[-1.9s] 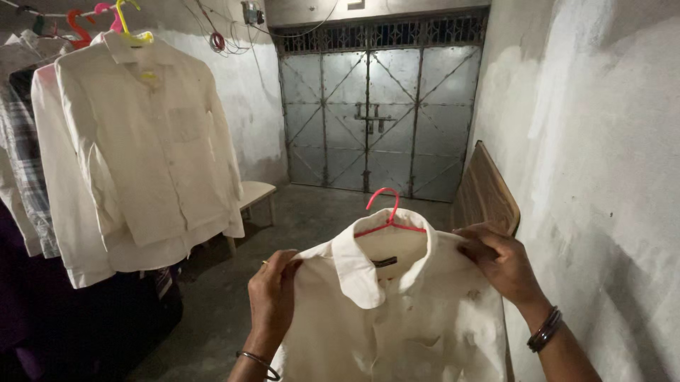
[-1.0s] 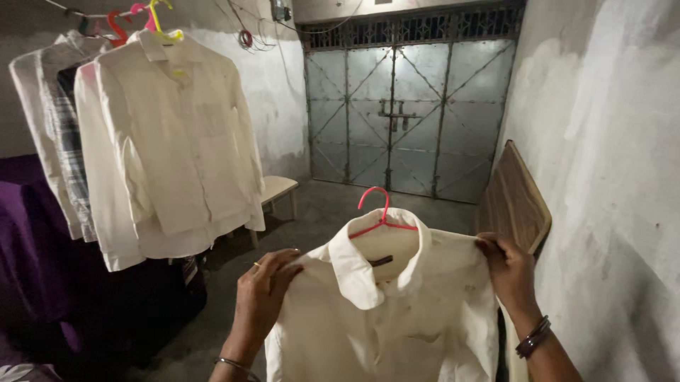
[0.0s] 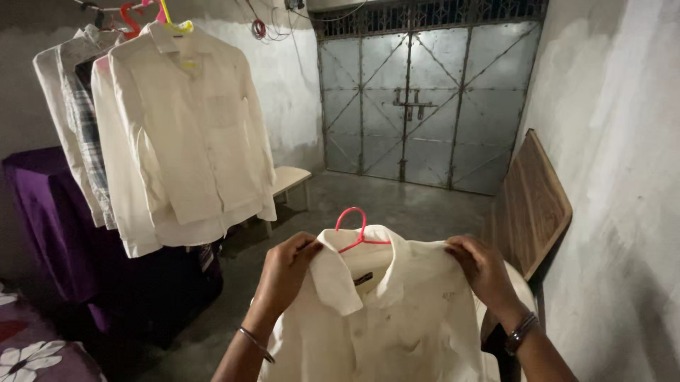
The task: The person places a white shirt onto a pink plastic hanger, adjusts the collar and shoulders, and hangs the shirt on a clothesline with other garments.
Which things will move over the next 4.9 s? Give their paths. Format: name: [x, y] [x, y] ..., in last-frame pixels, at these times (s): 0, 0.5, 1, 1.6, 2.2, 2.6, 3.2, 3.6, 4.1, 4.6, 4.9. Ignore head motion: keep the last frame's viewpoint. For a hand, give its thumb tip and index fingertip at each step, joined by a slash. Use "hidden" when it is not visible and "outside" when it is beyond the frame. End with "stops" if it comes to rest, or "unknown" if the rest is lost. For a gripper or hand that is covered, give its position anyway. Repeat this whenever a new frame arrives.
white collared shirt: [377, 329] [374, 318] [360, 303] [350, 298] [353, 293] [351, 292] [349, 293] [347, 295] [344, 296] stops
thin pink plastic hanger: [360, 239] [373, 217] [363, 189] [348, 186] [357, 182] [349, 181] [345, 182] [345, 183] [345, 186] stops
left hand: [317, 245]/[318, 245] [299, 264]/[296, 247] [268, 233]/[263, 226] [258, 225]/[255, 221] [260, 228]/[258, 226] [252, 236]/[248, 230] [247, 240]/[242, 232] stops
right hand: [452, 252]/[447, 242] [470, 234]/[464, 227] [457, 208]/[447, 206] [434, 220]/[429, 210] [435, 209]/[432, 210] [432, 207]/[432, 207] [432, 202]/[430, 201] [431, 206]/[429, 204] [429, 207]/[427, 206] stops

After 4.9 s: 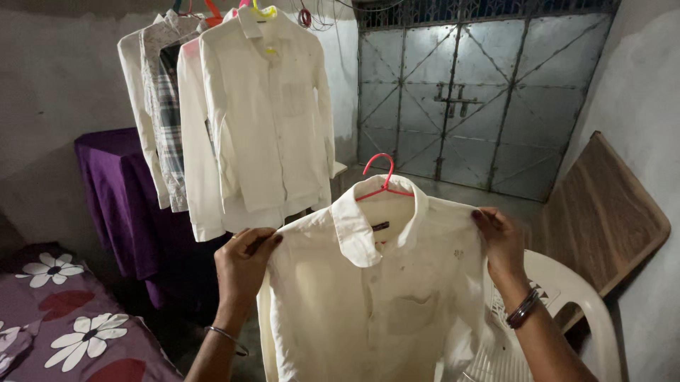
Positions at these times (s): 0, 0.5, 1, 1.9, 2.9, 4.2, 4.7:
white collared shirt: [377, 306] [378, 298] [384, 289] [386, 286] [380, 282] [366, 285] [368, 275]
thin pink plastic hanger: [385, 188] [381, 190] [379, 181] [376, 181] [376, 179] [372, 181] [367, 173]
right hand: [476, 214]/[473, 212] [468, 211]/[464, 210] [462, 200]/[458, 202] [457, 199]/[452, 199] [459, 196]/[455, 197] [458, 204]/[454, 204] [452, 189]/[449, 189]

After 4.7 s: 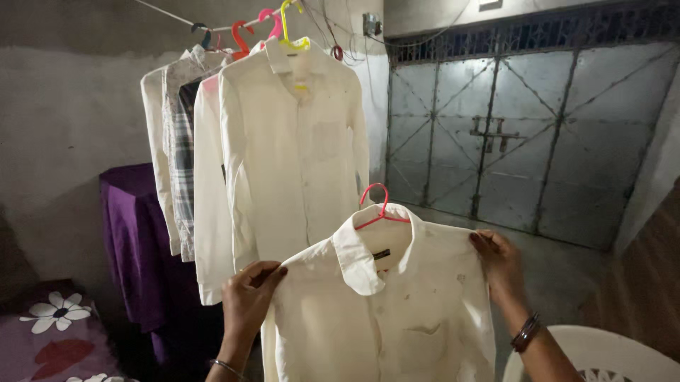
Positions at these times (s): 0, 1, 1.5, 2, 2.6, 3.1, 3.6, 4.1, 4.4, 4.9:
white collared shirt: [378, 327] [383, 310] [380, 308] [380, 306] [372, 305] [369, 307] [370, 295] [373, 282] [375, 279] [376, 274]
thin pink plastic hanger: [381, 215] [380, 211] [379, 211] [380, 205] [375, 203] [374, 204] [372, 195] [373, 186] [374, 184] [371, 179]
left hand: [282, 270]/[279, 264] [290, 266]/[284, 260] [289, 264]/[285, 258] [287, 258]/[282, 252] [280, 256]/[276, 251] [278, 257]/[274, 249] [277, 249]/[274, 244] [282, 242]/[279, 236] [285, 240]/[280, 235] [286, 238]/[282, 232]
right hand: [473, 235]/[470, 235] [462, 227]/[459, 228] [461, 229]/[459, 229] [465, 225]/[461, 224] [459, 225]/[456, 225] [459, 228]/[456, 228] [454, 216]/[450, 217] [449, 202]/[446, 204] [446, 200]/[443, 201] [442, 196]/[438, 197]

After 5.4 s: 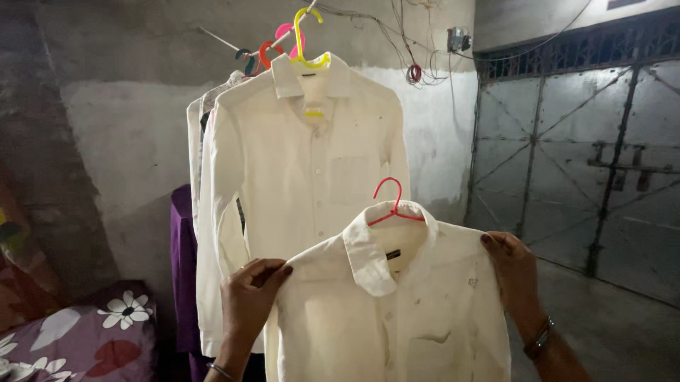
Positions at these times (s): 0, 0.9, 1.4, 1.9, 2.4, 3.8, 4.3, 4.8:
white collared shirt: [389, 329] [387, 323] [382, 323] [381, 309] [380, 286] [378, 246] [376, 215] [380, 191]
thin pink plastic hanger: [394, 211] [395, 202] [390, 201] [383, 187] [386, 172] [388, 116] [384, 68] [379, 30]
left hand: [287, 269]/[283, 262] [288, 255]/[285, 248] [286, 252]/[283, 246] [279, 244]/[275, 237] [277, 227]/[273, 221] [281, 157]/[276, 154] [271, 109]/[263, 105] [266, 73]/[255, 70]
right hand: [485, 239]/[481, 241] [496, 233]/[495, 233] [495, 232]/[491, 230] [488, 217]/[485, 218] [484, 206]/[481, 208] [485, 163]/[480, 165] [484, 121]/[484, 123] [488, 81]/[492, 79]

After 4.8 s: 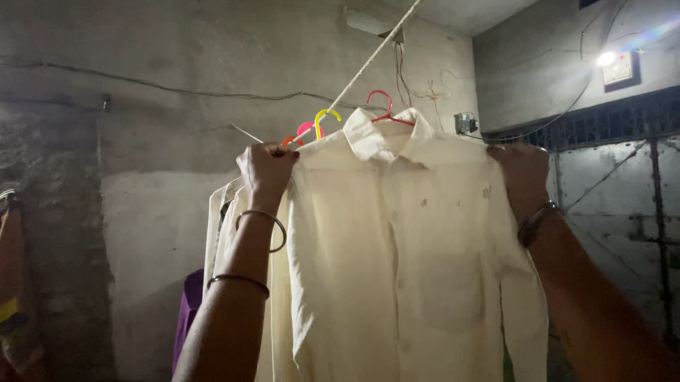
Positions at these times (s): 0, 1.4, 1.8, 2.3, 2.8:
white collared shirt: [402, 255] [390, 268] [381, 274] [364, 276] [379, 290]
thin pink plastic hanger: [388, 116] [366, 126] [366, 133] [365, 134] [375, 141]
left hand: [295, 154]/[286, 152] [276, 178]/[271, 170] [286, 193]/[271, 171] [314, 199]/[289, 159] [370, 308]/[360, 295]
right hand: [491, 150]/[495, 149] [468, 150]/[472, 154] [471, 170]/[468, 166] [456, 178]/[456, 166] [402, 286]/[390, 306]

